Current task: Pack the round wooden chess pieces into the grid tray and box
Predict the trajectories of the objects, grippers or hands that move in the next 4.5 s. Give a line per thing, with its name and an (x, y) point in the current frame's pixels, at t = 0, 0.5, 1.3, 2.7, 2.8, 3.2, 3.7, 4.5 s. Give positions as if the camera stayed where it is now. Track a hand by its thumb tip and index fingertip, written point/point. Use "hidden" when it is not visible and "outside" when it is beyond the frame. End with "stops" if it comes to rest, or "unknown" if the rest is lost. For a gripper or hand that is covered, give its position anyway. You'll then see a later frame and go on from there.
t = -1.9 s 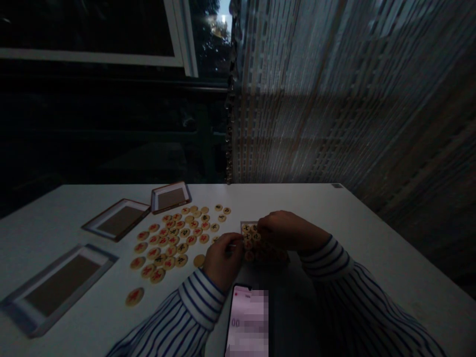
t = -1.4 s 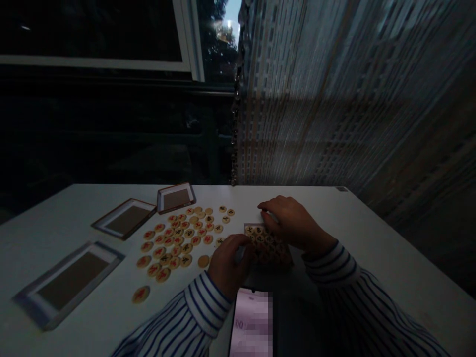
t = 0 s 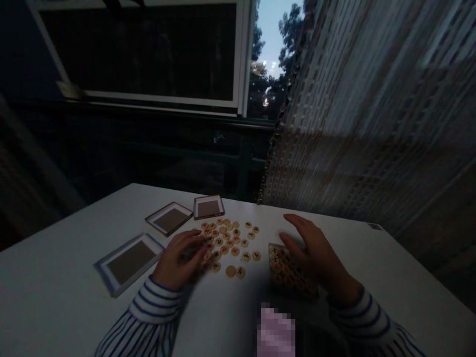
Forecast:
round wooden chess piece with red character: (205, 267) (205, 267) (205, 267) (206, 269) (206, 268) (206, 264) (206, 259) (213, 260)
left hand: (204, 250)/(205, 240) (204, 274)/(209, 259) (205, 272)/(208, 261) (204, 272)/(208, 262) (204, 272)/(208, 262) (205, 269)/(210, 258) (207, 264)/(210, 255) (214, 264)/(217, 253)
right hand: (285, 238)/(285, 217) (234, 251)/(233, 231) (224, 264)/(222, 249) (222, 268)/(219, 254) (222, 268)/(219, 254) (222, 269)/(220, 254) (222, 268)/(219, 254) (254, 243)/(252, 230)

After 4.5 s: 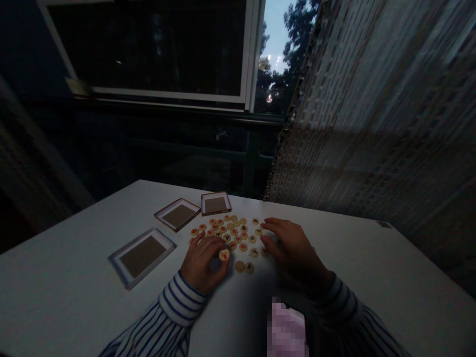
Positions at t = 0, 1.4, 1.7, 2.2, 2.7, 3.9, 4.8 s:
round wooden chess piece with red character: (224, 256) (279, 252) (281, 252) stops
left hand: (224, 259)/(227, 248) (277, 256)/(281, 249) (278, 256)/(282, 248) (281, 258)/(282, 249) (275, 252)/(279, 248) (281, 250)/(277, 248) (282, 250)/(278, 246)
right hand: (265, 239)/(262, 227) (294, 235)/(289, 227) (293, 246)/(288, 246) (286, 252)/(282, 250) (285, 252)/(281, 251) (289, 248)/(280, 247) (287, 249)/(279, 246)

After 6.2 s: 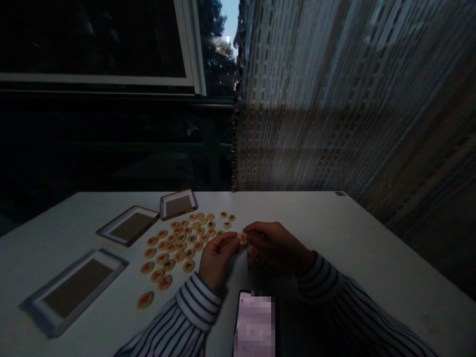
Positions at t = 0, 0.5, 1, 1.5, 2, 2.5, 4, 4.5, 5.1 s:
left hand: (240, 240)/(237, 236) (240, 240)/(239, 236) (242, 242)/(241, 237) (242, 242)/(242, 238) (245, 244)/(245, 239) (244, 243)/(246, 239) (246, 254)/(249, 248) stops
right hand: (249, 236)/(243, 233) (250, 236)/(243, 233) (249, 236)/(243, 237) (248, 247)/(243, 238) (251, 253)/(247, 244) (252, 249)/(251, 244) (278, 250)/(277, 247) (279, 251)/(277, 250) (278, 252)/(278, 253)

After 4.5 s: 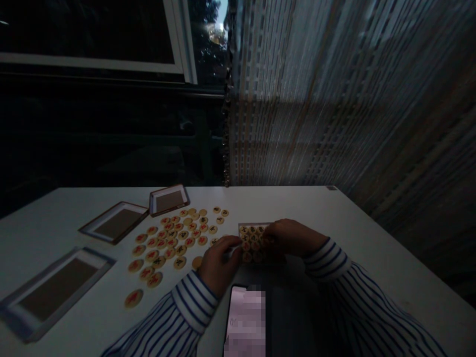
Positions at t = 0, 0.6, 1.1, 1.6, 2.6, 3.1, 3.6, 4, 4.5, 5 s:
left hand: (238, 249)/(242, 243) (238, 249)/(242, 242) (239, 249)/(243, 243) (238, 249)/(242, 242) (250, 263)/(256, 257) (242, 257)/(247, 249) (191, 225)/(193, 219) (189, 237)/(191, 227) (192, 240)/(196, 230) (196, 235)/(196, 231)
right hand: (271, 244)/(270, 243) (270, 246)/(270, 246) (271, 246)/(271, 247) (273, 240)/(267, 238) (269, 215)/(263, 210) (264, 219)/(258, 212) (265, 217)/(258, 210) (245, 217)/(239, 209) (211, 229)/(207, 221) (212, 232)/(207, 225)

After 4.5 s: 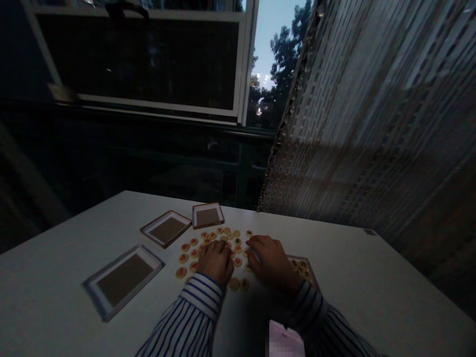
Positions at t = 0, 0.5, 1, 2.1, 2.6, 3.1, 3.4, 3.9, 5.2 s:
round wooden chess piece with red character: hidden hidden hidden (239, 245) (250, 253) (265, 258) (280, 253) (283, 264) (283, 263)
left hand: (230, 259)/(232, 250) (231, 255)/(230, 251) (232, 255)/(229, 251) (241, 249)/(238, 240) (250, 257)/(249, 248) (263, 262)/(263, 252) (279, 258)/(279, 247) (281, 271)/(281, 260) (284, 268)/(278, 261)

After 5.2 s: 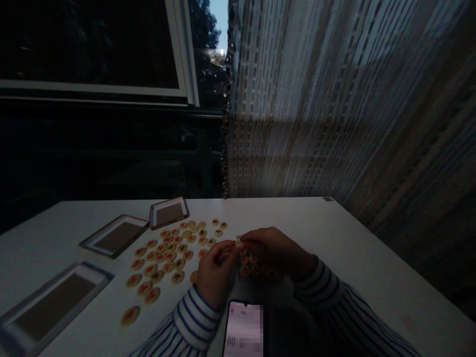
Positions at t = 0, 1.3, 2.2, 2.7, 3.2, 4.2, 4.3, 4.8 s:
round wooden chess piece with red character: (239, 245) (242, 249) (241, 247) (241, 247) (249, 242) hidden hidden hidden
left hand: (240, 250)/(236, 245) (238, 248)/(238, 248) (237, 247)/(237, 244) (237, 248)/(237, 245) (238, 251)/(239, 248) (242, 257)/(241, 251) stops
right hand: (246, 243)/(237, 243) (246, 246)/(238, 244) (243, 253)/(238, 244) (243, 255)/(238, 245) (253, 248)/(247, 239) (277, 254)/(277, 252) stops

